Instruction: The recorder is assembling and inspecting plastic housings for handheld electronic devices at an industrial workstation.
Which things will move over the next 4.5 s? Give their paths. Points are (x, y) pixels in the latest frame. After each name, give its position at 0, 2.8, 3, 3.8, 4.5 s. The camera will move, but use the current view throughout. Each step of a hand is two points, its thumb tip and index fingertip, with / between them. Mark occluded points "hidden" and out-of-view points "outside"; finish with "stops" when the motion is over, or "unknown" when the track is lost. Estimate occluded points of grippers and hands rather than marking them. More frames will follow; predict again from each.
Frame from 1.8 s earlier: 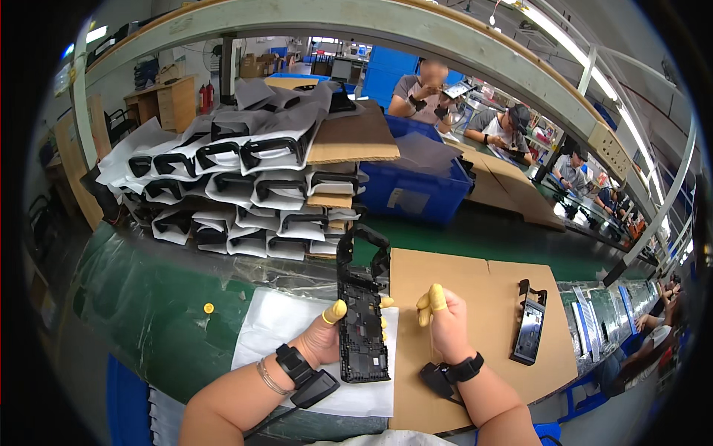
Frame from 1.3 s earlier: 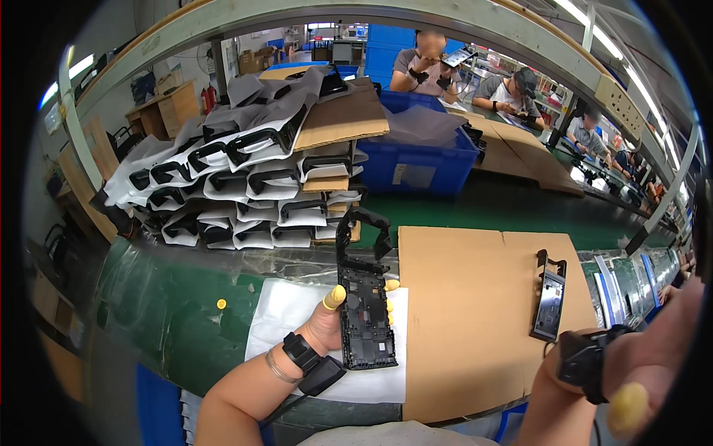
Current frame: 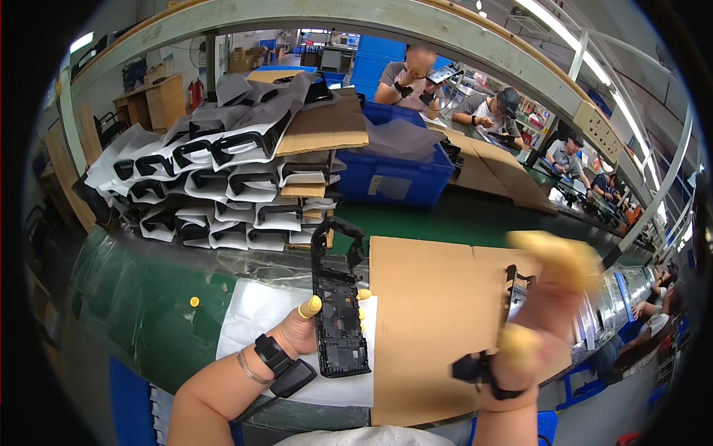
black plastic device housing: (339, 299) (353, 301) (355, 304) (359, 304) (364, 306)
left hand: (311, 296)/(365, 295) (334, 312)/(378, 289) (338, 319)/(383, 291) (354, 330)/(386, 285) (369, 336)/(385, 288)

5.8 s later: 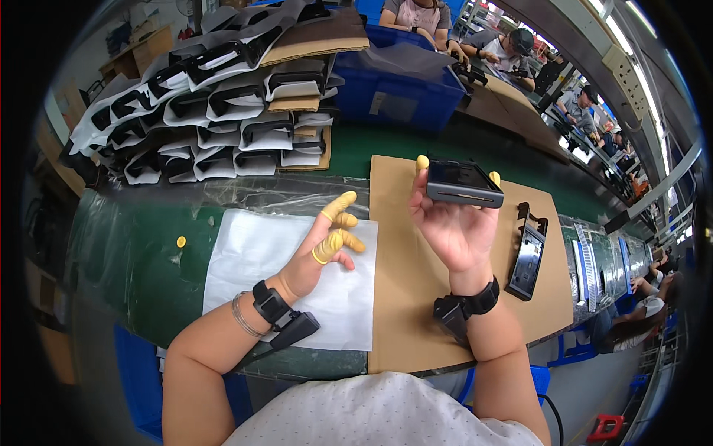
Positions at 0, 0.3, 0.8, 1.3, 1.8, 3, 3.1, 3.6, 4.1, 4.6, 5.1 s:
black plastic device housing: (461, 181) (463, 183) (457, 183) (451, 187) (445, 187) (353, 232) (348, 240) (332, 232) (332, 242) (336, 252) (338, 265)
left hand: (333, 232)/(350, 197) (352, 249)/(351, 193) unknown
right hand: (494, 172)/(450, 155) (490, 172)/(447, 159) (486, 174)/(433, 163) (482, 172)/(438, 158) (485, 181)/(430, 162) (353, 294)/(387, 194) (350, 316)/(387, 198) (362, 307)/(388, 196) (381, 251)/(396, 218) (393, 252)/(429, 169) (380, 268)/(409, 181)

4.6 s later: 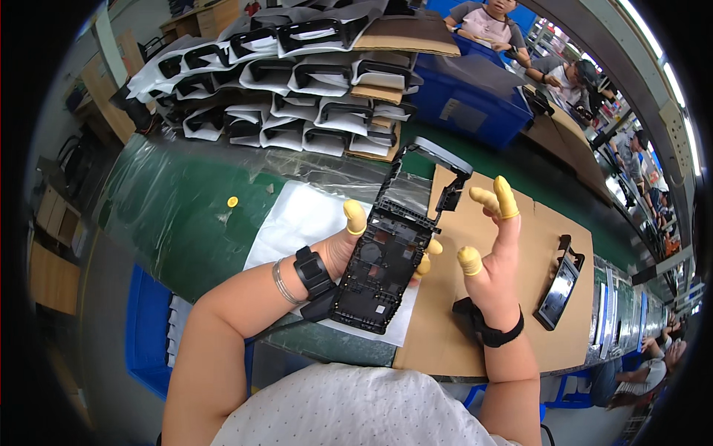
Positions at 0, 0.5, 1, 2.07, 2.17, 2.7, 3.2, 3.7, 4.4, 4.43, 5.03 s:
black plastic device housing: (393, 242) (394, 254) (409, 254) (391, 220) (397, 212) (437, 200) (447, 229) (575, 248) (576, 260) (574, 259) (545, 272)
left hand: (347, 201)/(435, 233) (350, 217)/(434, 256) (381, 240)/(436, 251) (338, 178)/(426, 196) (349, 181)/(428, 196) (398, 233)/(427, 204) (431, 254)/(429, 243) (422, 241)/(430, 234) unknown
right hand: (452, 252)/(495, 183) (436, 265)/(475, 190) (423, 255)/(463, 175) (447, 229)/(443, 189) (423, 253)/(448, 194) (476, 246)/(484, 219) (463, 276)/(484, 244) (546, 283)/(593, 258) (564, 289)/(578, 260) (565, 290)/(578, 261) (536, 315)/(548, 269)

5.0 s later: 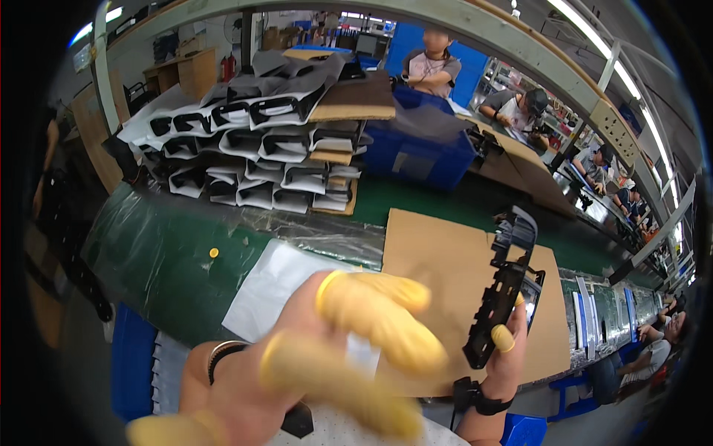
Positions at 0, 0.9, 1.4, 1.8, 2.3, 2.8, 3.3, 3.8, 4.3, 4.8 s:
black plastic device housing: (501, 288) (477, 261) (480, 267) (474, 270) (474, 230) (401, 251) (346, 246) (359, 267) (362, 258) (363, 255)
white foam sleeve: (303, 299) (314, 289) (298, 300) (296, 315) (302, 318) stops
left hand: (376, 401)/(445, 338) (378, 312)/(370, 306) (331, 362)/(336, 325) (384, 326)/(367, 312) (400, 299)/(403, 243) (386, 313)/(398, 246) (333, 254)/(380, 228) (313, 206)/(385, 237) (310, 208)/(383, 233) (309, 208)/(382, 232)
right hand: (496, 325)/(507, 286) (483, 307)/(478, 258) (487, 299)/(482, 264) (480, 304)/(470, 270) (503, 234)/(455, 229) (383, 308)/(426, 239) (399, 283)/(432, 219) (405, 275)/(402, 256) (388, 280)/(408, 242) (390, 277)/(410, 241)

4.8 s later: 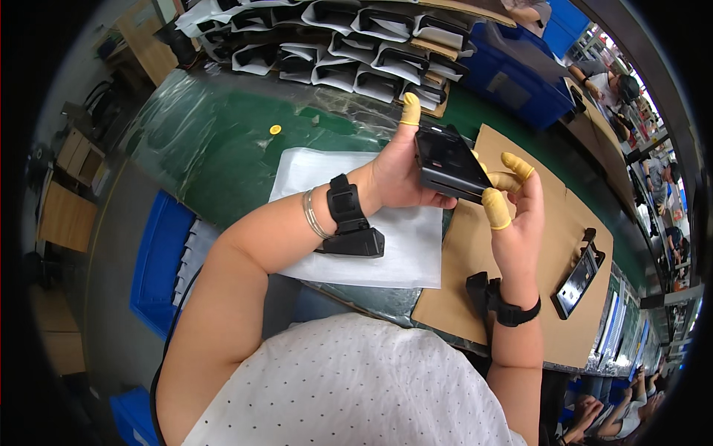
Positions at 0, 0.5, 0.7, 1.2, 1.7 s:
black plastic device housing: (450, 159) (447, 155) (442, 157) (443, 158) (474, 155)
left hand: (398, 95)/(474, 142) (394, 97)/(471, 146) (390, 96)/(472, 148) (421, 171)/(480, 157) (441, 182)/(480, 155)
right hand: (478, 191)/(504, 160) (485, 190)/(505, 160) (476, 190)/(498, 161) (425, 232)/(486, 173) (471, 222)/(523, 164)

